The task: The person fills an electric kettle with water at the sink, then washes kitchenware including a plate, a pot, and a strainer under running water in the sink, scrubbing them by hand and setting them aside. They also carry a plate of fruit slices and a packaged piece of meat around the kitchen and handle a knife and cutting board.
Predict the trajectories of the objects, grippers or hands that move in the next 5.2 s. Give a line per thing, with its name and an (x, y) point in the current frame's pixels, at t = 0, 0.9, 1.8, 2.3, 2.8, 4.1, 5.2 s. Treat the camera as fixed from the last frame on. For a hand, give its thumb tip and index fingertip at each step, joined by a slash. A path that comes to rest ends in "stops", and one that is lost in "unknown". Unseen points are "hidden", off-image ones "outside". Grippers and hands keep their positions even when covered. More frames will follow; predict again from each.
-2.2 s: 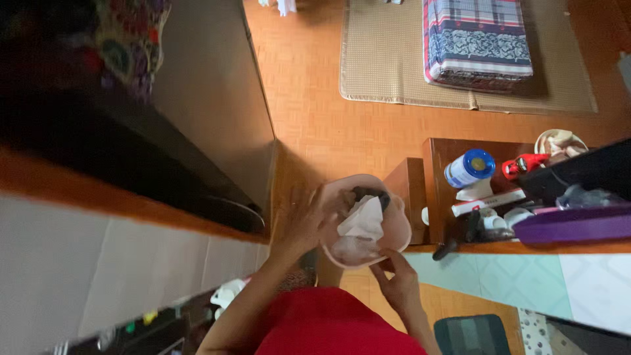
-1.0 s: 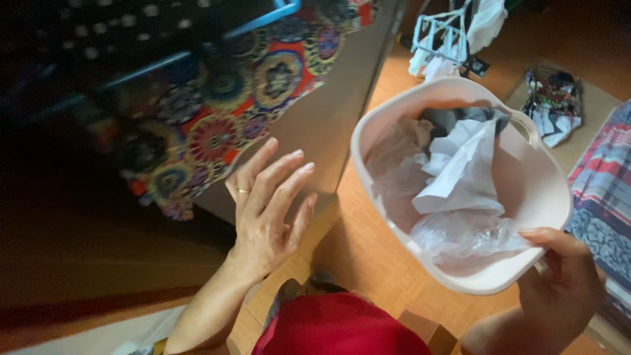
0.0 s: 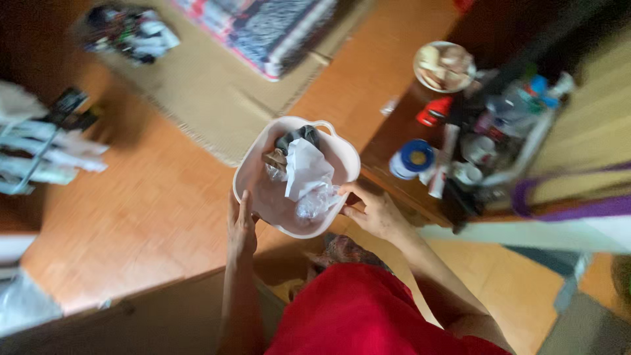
pink plastic waste basket: (297, 177) (360, 147) (398, 157) (410, 164) (410, 164) (410, 164) hidden
white can with blue lid: (411, 160) (410, 162) (421, 148) (403, 148) (399, 157) (399, 157) hidden
white plate of pomelo slices: (444, 67) (444, 67) (444, 67) (444, 67) (445, 60) (395, 111) outside
left hand: (248, 197)/(247, 182) (341, 136)/(332, 127) (393, 132)/(380, 126) (406, 85)/(405, 88) (435, 11)/(445, 15) (371, 86)/(380, 86) outside
right hand: (343, 210)/(341, 188) (403, 165)/(427, 124) (413, 138)/(455, 109) (412, 124)/(423, 97) (414, 61)/(443, 51) (434, 112)/(447, 110) outside

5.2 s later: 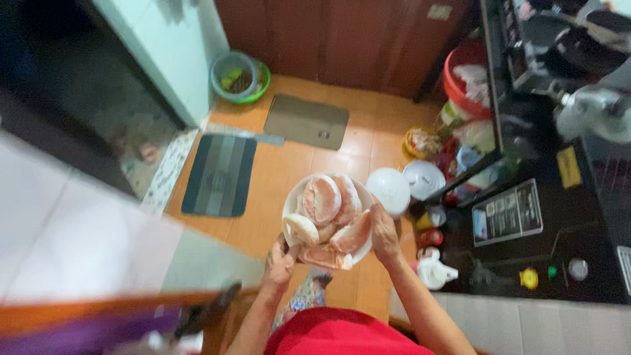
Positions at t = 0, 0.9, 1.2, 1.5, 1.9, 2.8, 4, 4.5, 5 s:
white plate of pomelo slices: (328, 222) (360, 63) (352, 24) outside outside outside outside outside outside
left hand: (299, 241)/(301, 229) (340, 70)/(340, 67) (333, 32)/(333, 32) outside outside outside outside outside outside
right hand: (376, 206)/(366, 195) (396, 47)/(384, 49) (383, 7)/(374, 9) outside outside outside outside outside outside

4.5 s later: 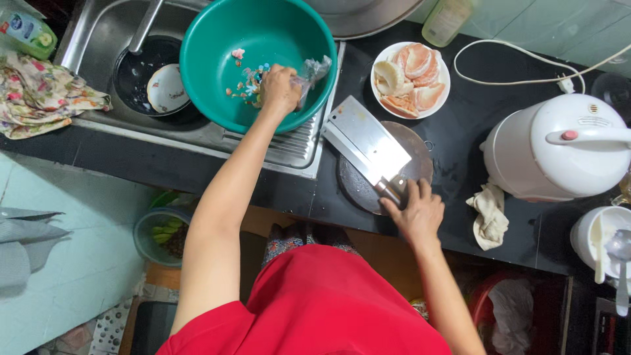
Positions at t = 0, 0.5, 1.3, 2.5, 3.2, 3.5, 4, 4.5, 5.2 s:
plastic-wrapped piece of meat: (294, 91) (294, 88) (375, 210) (426, 193) (450, 166) (438, 169) (425, 169) (289, 134) (286, 139)
small floral plate with gold rim: (168, 89) (168, 89) (168, 89) (168, 89) (168, 89) (168, 89) (168, 89) (177, 85) (187, 93)
left hand: (302, 81)/(301, 67) (304, 90)/(302, 83) (390, 190)/(390, 191) (421, 180)/(435, 184) (358, 172)/(341, 154) (359, 172)/(338, 155) (331, 154)/(325, 143) (174, 84)/(168, 79) (175, 85)/(150, 85)
right hand: (384, 202)/(410, 181) (376, 212)/(409, 197) (390, 201)/(409, 181) (419, 205)/(432, 187) (446, 168)/(446, 154) (430, 175)/(433, 162) (414, 179)/(421, 160) (282, 143)/(283, 124) (273, 146)/(284, 130)

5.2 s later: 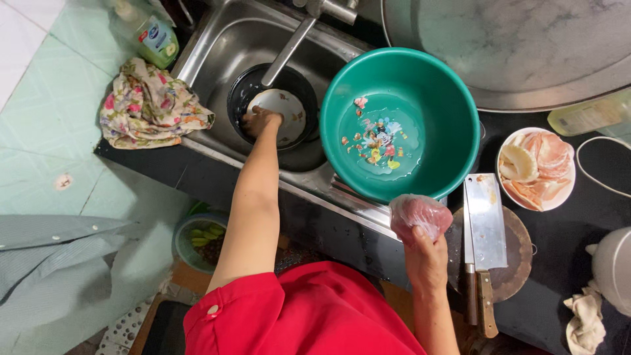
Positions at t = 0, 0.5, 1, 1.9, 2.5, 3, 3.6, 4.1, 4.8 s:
plastic-wrapped piece of meat: (420, 217) (406, 229) (392, 235) (347, 193) (376, 214) (462, 289) outside outside outside
small floral plate with gold rim: (277, 116) (277, 119) (274, 117) (281, 158) (369, 212) (488, 292) outside outside outside
left hand: (277, 112)/(250, 107) (270, 120)/(237, 107) (265, 110)/(239, 96) (250, 163)/(245, 145) (334, 211)/(336, 191) (464, 279)/(468, 254) (510, 312)/(512, 299) (511, 306)/(512, 297) (512, 304)/(513, 295)
right hand: (419, 231)/(418, 205) (403, 241)/(406, 215) (387, 249)/(390, 223) (345, 212)/(355, 178) (419, 221)/(416, 199) (516, 307)/(512, 298) outside outside outside

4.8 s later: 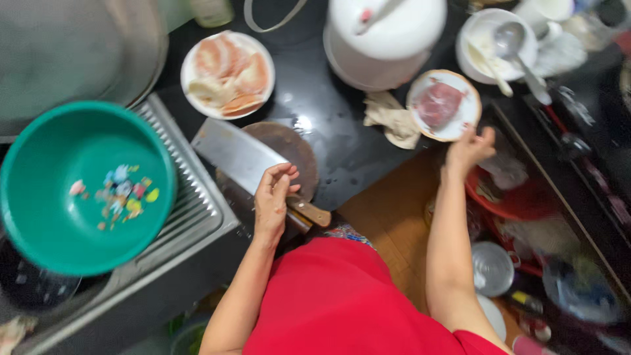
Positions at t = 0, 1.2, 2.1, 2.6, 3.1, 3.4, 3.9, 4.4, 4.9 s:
teal plastic basin: (89, 187) (101, 170) (102, 177) (109, 177) (110, 178) (112, 172) (98, 162) (107, 171) (107, 171)
small food scraps: (108, 207) (108, 207) (132, 223) (167, 209) (176, 211) (188, 201) (113, 226) (97, 195) (39, 217)
left hand: (285, 176)/(289, 166) (154, 215)/(155, 209) (144, 244)/(116, 244) (149, 247)/(124, 246) (152, 247)/(126, 245) (154, 236)/(128, 235) (146, 224)/(121, 228) (95, 254)/(71, 252) outside
right hand: (470, 118)/(481, 120) (130, 203)/(107, 192) (127, 229)/(122, 225) (122, 212)/(121, 202) (159, 206)/(166, 196) (168, 202)/(181, 192) (104, 231)/(114, 225) (101, 198)/(99, 194) (36, 209)/(30, 210)

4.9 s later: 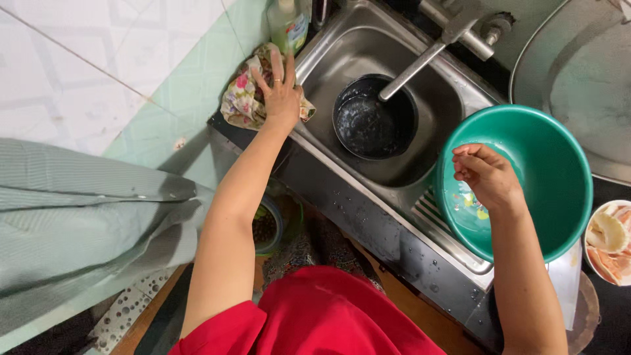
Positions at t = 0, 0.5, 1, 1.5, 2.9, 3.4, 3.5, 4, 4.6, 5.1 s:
floral dish cloth: (258, 94) (235, 103) (238, 101) (235, 92) (262, 149) hidden hidden hidden hidden hidden
small food scraps: (460, 166) (353, 112) (253, 62) hidden hidden hidden hidden hidden hidden hidden
left hand: (300, 94)/(297, 81) (227, 124)/(216, 105) (262, 128)/(251, 111) (264, 121)/(257, 103) (376, 252)/(381, 228) outside outside outside outside outside
right hand: (462, 158)/(460, 153) (350, 97)/(341, 104) (259, 58)/(271, 31) (254, 55)/(260, 41) (405, 315)/(418, 302) outside outside outside outside outside

